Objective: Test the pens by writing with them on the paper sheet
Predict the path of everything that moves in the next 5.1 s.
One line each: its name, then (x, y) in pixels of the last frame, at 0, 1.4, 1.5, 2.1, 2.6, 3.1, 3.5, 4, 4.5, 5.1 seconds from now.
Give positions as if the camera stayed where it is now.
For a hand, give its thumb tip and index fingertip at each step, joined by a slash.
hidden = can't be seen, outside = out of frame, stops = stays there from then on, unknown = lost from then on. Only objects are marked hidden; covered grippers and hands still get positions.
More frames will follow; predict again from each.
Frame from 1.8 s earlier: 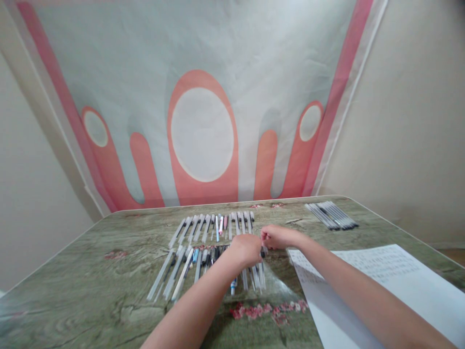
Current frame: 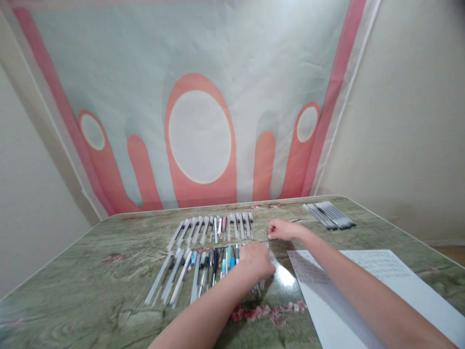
translucent white pen: hidden (252, 221) (252, 221) (228, 210) (230, 211) (241, 215) stops
thin ink refill: hidden hidden (267, 225) (262, 214) (263, 214) (259, 211) hidden hidden hidden hidden
small black pen end plug: hidden (264, 240) (264, 240) (264, 240) (264, 240) (264, 240) (264, 240) (260, 237) (258, 214) (257, 214)
left hand: (269, 268)/(264, 258) (253, 219)/(253, 224) (252, 219)/(253, 223) (227, 207)/(231, 211) (228, 208)/(232, 212) (240, 212)/(243, 214) stops
right hand: (272, 238)/(271, 238) (264, 222)/(265, 227) (259, 222)/(261, 228) (268, 217)/(270, 220) (272, 216)/(272, 219) (267, 210)/(265, 210) (269, 226)/(266, 225) (265, 235)/(261, 235) (262, 217)/(259, 214) (262, 216)/(260, 214)

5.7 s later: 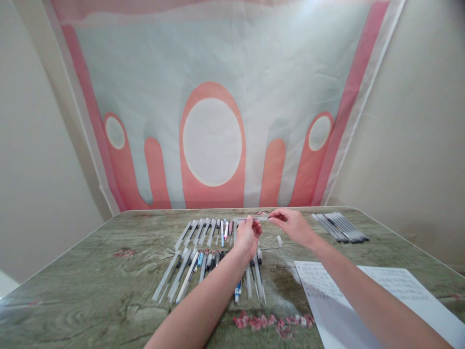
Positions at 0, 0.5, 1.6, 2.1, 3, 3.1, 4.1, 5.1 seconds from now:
translucent white pen: (253, 219) (253, 218) (254, 219) (255, 219) (274, 222) (281, 217) (379, 281) hidden
small black pen end plug: (271, 217) hidden hidden hidden (290, 223) (296, 216) (413, 280) hidden
left hand: (250, 216)/(254, 219) (252, 216)/(255, 219) (252, 217)/(256, 221) (253, 216)/(256, 221) (269, 219)/(274, 224) (287, 230)/(291, 236) outside/(355, 309) unknown
right hand: (272, 219)/(270, 218) (272, 216)/(274, 224) (273, 217)/(274, 225) (273, 218)/(275, 224) (273, 222)/(263, 216) (281, 212)/(267, 214) (351, 278)/(354, 284) unknown

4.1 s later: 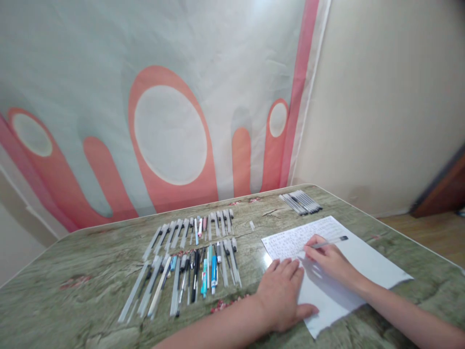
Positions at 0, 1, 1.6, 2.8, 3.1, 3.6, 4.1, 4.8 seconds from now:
translucent white pen: (325, 244) hidden (323, 249) (274, 216) (274, 215) (274, 229) (270, 243) (269, 244)
small black pen end plug: (344, 238) hidden (341, 242) hidden hidden (287, 237) (286, 259) (284, 260)
white paper sheet with handwriting: (328, 266) (328, 266) (328, 266) (328, 266) (328, 266) (328, 266) (337, 260) (340, 260)

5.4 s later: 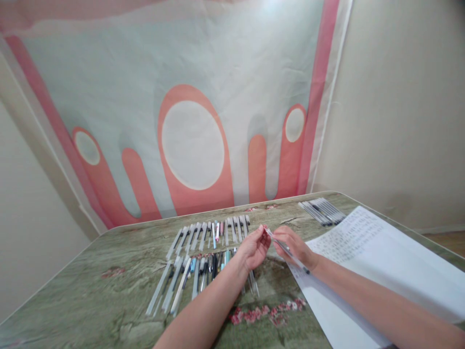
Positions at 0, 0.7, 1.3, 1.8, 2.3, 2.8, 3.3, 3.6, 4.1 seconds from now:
translucent white pen: (288, 252) (289, 252) (290, 254) (288, 251) (278, 239) (279, 238) (279, 250) (284, 240) (287, 246)
small black pen end plug: (307, 271) (308, 272) (310, 272) (307, 268) hidden hidden hidden (295, 261) (305, 264)
clear pen cap: hidden hidden hidden hidden (268, 233) (265, 233) (255, 229) (257, 230) (262, 231)
left hand: (262, 227)/(265, 229) (263, 227)/(266, 228) (265, 229)/(267, 230) (264, 228)/(267, 229) (258, 227)/(263, 230) (266, 235)/(263, 229) (256, 231)/(251, 225) (266, 232)/(272, 237) (262, 228)/(260, 229)
right hand: (277, 246)/(272, 239) (278, 246)/(272, 239) (279, 247)/(272, 240) (277, 244)/(271, 238) (273, 238)/(267, 229) (272, 238)/(267, 232) (270, 253)/(265, 247) (275, 240)/(272, 234) (278, 247)/(268, 235)

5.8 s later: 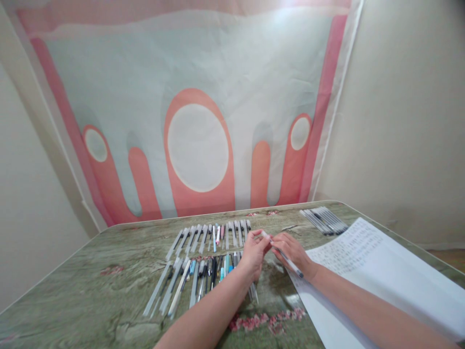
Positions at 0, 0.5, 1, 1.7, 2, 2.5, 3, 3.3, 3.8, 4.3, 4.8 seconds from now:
translucent white pen: (283, 255) (261, 237) (279, 224) (318, 217) (317, 217) (322, 223) stops
clear pen cap: (264, 235) (245, 227) (269, 214) hidden hidden hidden hidden hidden hidden hidden hidden
white paper sheet with handwriting: (373, 286) (373, 286) (373, 290) (367, 297) (366, 301) stops
left hand: (269, 236)/(261, 233) (252, 227)/(243, 224) (325, 314)/(315, 283) (344, 343)/(315, 289) (343, 344)/(313, 287) (343, 343)/(311, 292) (332, 328)/(306, 295) (316, 315)/(302, 293) (250, 262)/(245, 259) (257, 273)/(246, 271) (253, 270)/(245, 270)
right hand: (275, 251)/(270, 247) (273, 245)/(272, 248) (285, 230)/(286, 235) (313, 225)/(317, 225) (317, 225)/(321, 224) (305, 228)/(307, 228) (304, 228)/(306, 228) (304, 227)/(304, 225) (264, 265)/(264, 266) (263, 272)/(260, 273) (262, 272)/(261, 273)

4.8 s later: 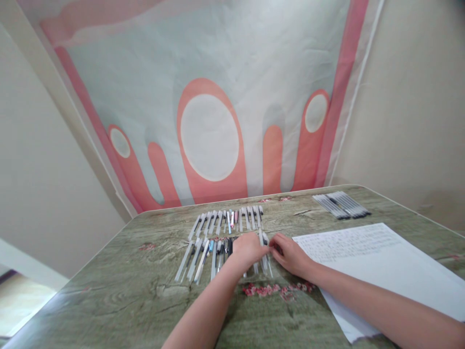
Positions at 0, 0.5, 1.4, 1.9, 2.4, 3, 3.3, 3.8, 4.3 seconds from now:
translucent white pen: (262, 248) (244, 222) (238, 221) (241, 222) (243, 221) (250, 225) stops
thin ink refill: (270, 268) (270, 257) (273, 246) (270, 242) (268, 237) hidden hidden hidden hidden
left hand: (265, 247)/(257, 247) (248, 223)/(252, 229) (239, 220)/(240, 222) (243, 220)/(244, 221) (250, 221)/(252, 224) (251, 221)/(257, 223) (253, 223)/(258, 225) (254, 224)/(256, 227) (254, 224)/(254, 227)
right hand: (273, 249)/(272, 249) (269, 257)/(275, 256) (280, 249)/(282, 254) (278, 247)/(279, 251) (277, 241)/(277, 244) (279, 236)/(272, 235) (275, 245)/(266, 242) (273, 247)/(267, 245) (273, 247)/(272, 247)

